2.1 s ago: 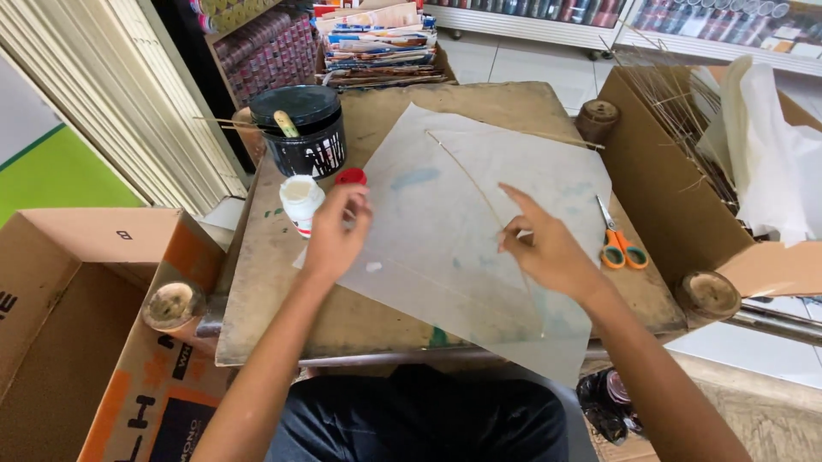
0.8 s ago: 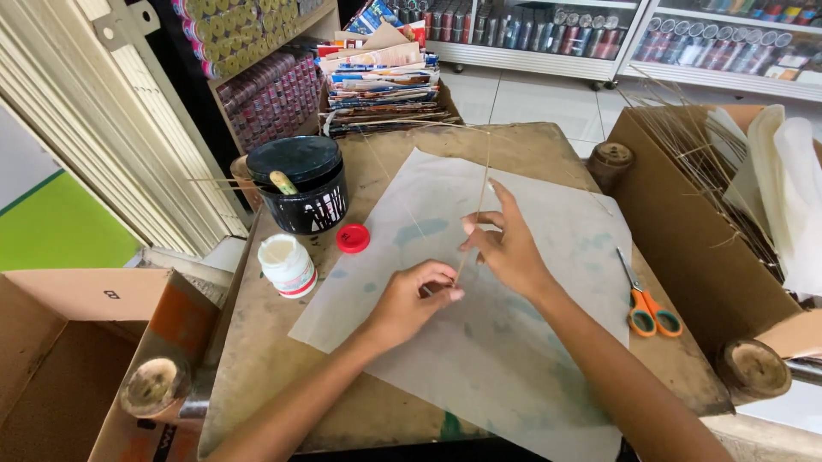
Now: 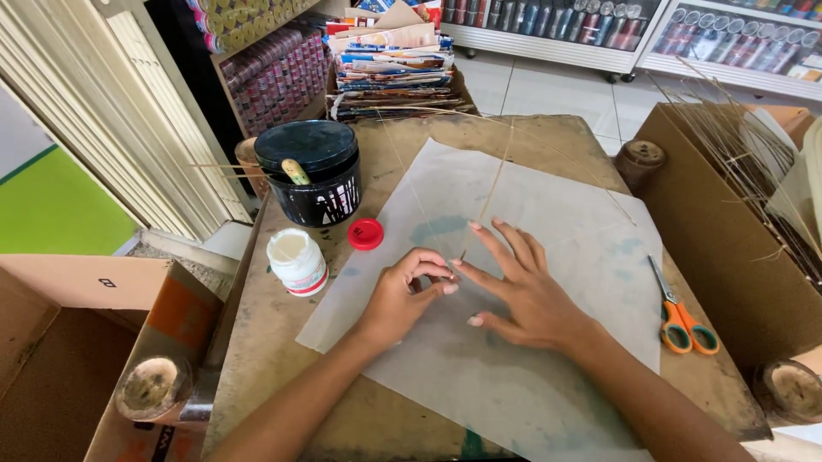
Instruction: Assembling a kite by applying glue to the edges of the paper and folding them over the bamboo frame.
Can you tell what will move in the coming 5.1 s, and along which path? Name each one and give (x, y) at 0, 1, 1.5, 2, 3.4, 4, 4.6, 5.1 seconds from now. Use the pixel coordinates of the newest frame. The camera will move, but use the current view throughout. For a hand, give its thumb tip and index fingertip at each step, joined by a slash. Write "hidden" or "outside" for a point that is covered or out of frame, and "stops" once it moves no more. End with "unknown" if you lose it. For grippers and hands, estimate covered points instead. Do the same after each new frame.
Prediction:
bamboo kite frame with string: (491, 195) (488, 201) (490, 199) (491, 202) (495, 213) stops
left hand: (457, 286)/(443, 264) (451, 285)/(430, 263) (453, 288)/(433, 264) (453, 289)/(435, 266) (450, 307)/(437, 292) (452, 294)/(432, 282) stops
right hand: (464, 321)/(452, 267) (467, 316)/(455, 264) (471, 302)/(459, 249) (484, 278)/(481, 228) (484, 296)/(471, 250) (472, 327)/(453, 279) (482, 326)/(450, 279) (489, 296)/(477, 237)

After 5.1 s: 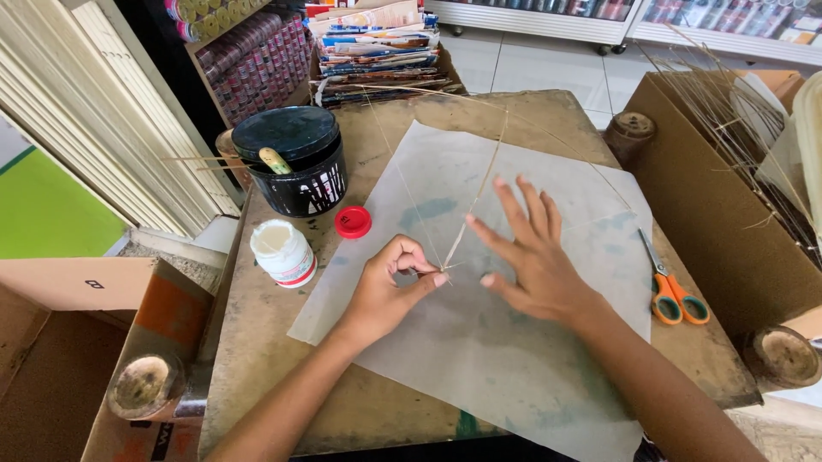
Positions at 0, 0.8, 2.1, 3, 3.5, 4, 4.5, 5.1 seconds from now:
bamboo kite frame with string: (483, 186) (478, 181) (490, 224) (479, 224) stops
left hand: (445, 279)/(424, 266) (442, 272)/(420, 264) (446, 243)/(448, 229) (452, 288)/(469, 276) (447, 287)/(467, 273) (446, 290)/(468, 271) (447, 286)/(449, 242) (355, 233)/(375, 192)
right hand: (478, 278)/(463, 219) (486, 281)/(464, 217) (522, 213)/(502, 188) (535, 260)/(475, 241) (522, 252)/(472, 244) (519, 260)/(464, 255) (521, 244)/(495, 197) (476, 303)/(453, 264)

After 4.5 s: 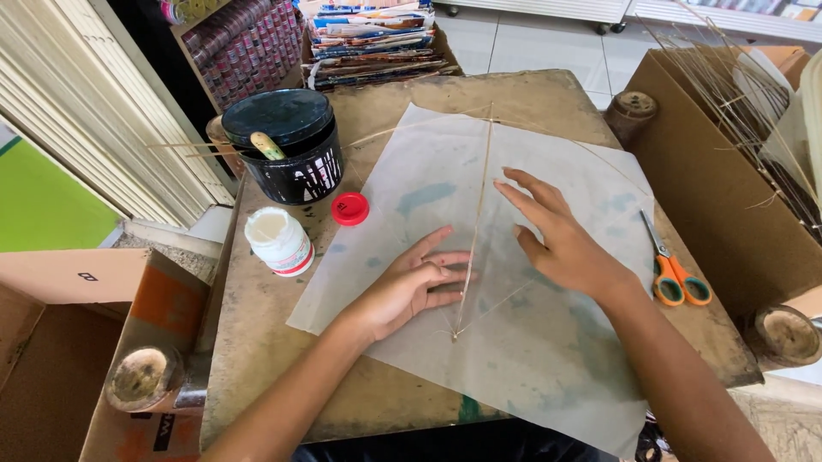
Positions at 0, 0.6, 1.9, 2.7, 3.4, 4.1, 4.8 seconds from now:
left hand: (446, 274)/(448, 229) (351, 221)/(371, 178) (427, 239)/(470, 257) stops
right hand: (521, 229)/(495, 182) (476, 290)/(452, 251) (527, 245)/(476, 232) (531, 212)/(481, 191) (527, 216)/(479, 210) (525, 219)/(474, 208) (520, 231)/(466, 217)

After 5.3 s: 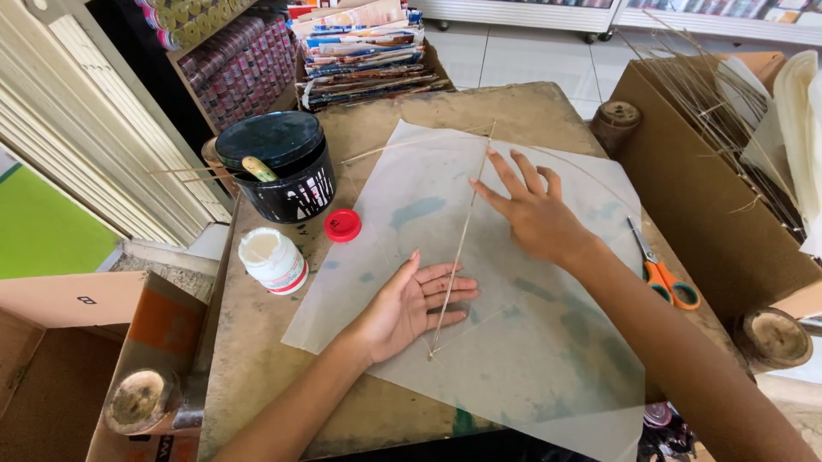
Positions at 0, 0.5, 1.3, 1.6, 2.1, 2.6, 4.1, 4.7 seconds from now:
white glue jar: (272, 262) (272, 262) (272, 262) (272, 262) (272, 262) (272, 262) (321, 280) (320, 282)
left hand: (411, 250)/(463, 266) (410, 250)/(462, 266) (413, 249)/(459, 263) (414, 248)/(450, 255) (322, 216)/(355, 202) (217, 272)/(223, 250) (298, 270)/(319, 249) (300, 273)/(319, 252)
right hand: (518, 212)/(473, 186) (510, 250)/(463, 244) (514, 243)/(462, 228) (526, 221)/(487, 198) (483, 210)/(443, 167) (317, 266)/(276, 244) (350, 316)/(335, 295) (366, 309)/(348, 292)

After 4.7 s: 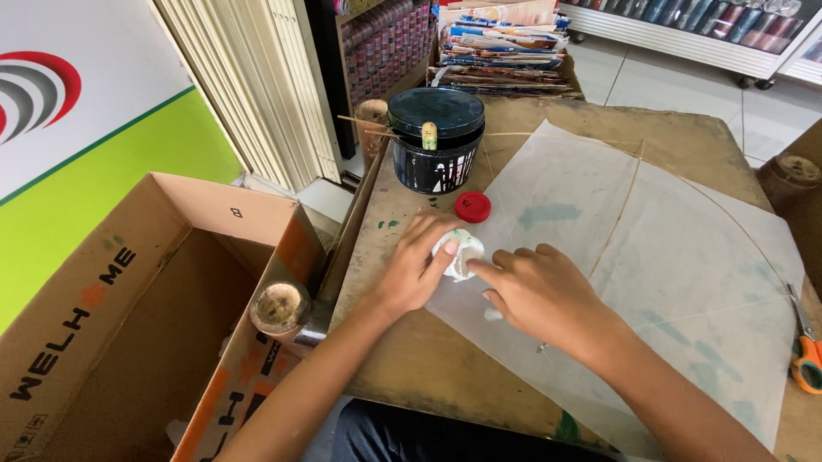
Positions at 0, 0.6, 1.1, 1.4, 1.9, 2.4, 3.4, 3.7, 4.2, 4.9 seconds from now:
white glue jar: (457, 253) (451, 247) (421, 230) stops
left hand: (449, 239)/(467, 225) (436, 229)/(458, 219) (391, 202)/(414, 193) (380, 195)/(391, 169) (555, 250)/(571, 232) (594, 257)/(595, 245) (577, 264)/(589, 253) stops
right hand: (491, 292)/(476, 270) (488, 283)/(475, 264) (500, 256)/(480, 228) (564, 266)/(546, 228) (675, 265)/(660, 231) (651, 268)/(626, 231) (645, 256)/(614, 221) (642, 263)/(610, 231) (646, 266)/(609, 233) (656, 253)/(617, 221)

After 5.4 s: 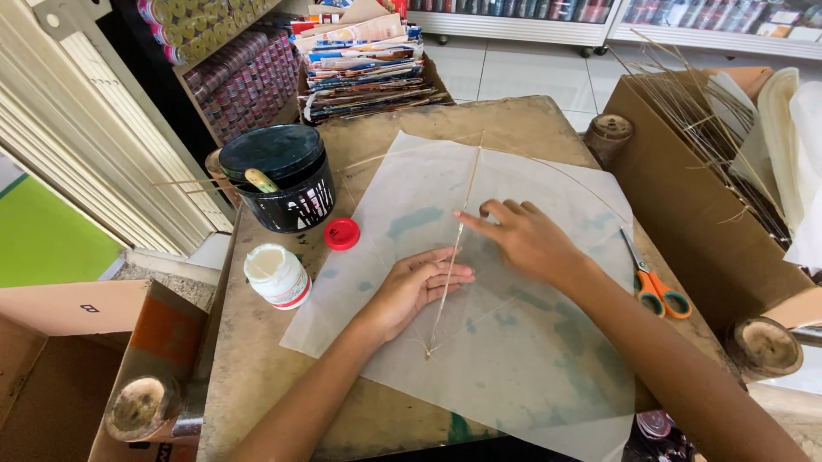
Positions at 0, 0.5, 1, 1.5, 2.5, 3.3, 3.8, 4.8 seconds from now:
bamboo kite frame with string: (459, 236) (458, 236) (458, 233) (469, 250) (467, 279) (467, 267) (466, 264) (475, 268)
left hand: (440, 266)/(458, 249) (440, 266)/(456, 250) (439, 266)/(455, 251) (456, 276)/(476, 273) (462, 288)/(481, 278) (461, 285)/(478, 275) (438, 275)/(451, 242) (453, 285)/(454, 232)
right hand: (503, 229)/(457, 213) (503, 244)/(454, 227) (506, 201)/(474, 178) (505, 222)/(466, 195) (515, 267)/(475, 240) (526, 237)/(488, 191) (528, 259)/(488, 226) (475, 290)/(457, 251)

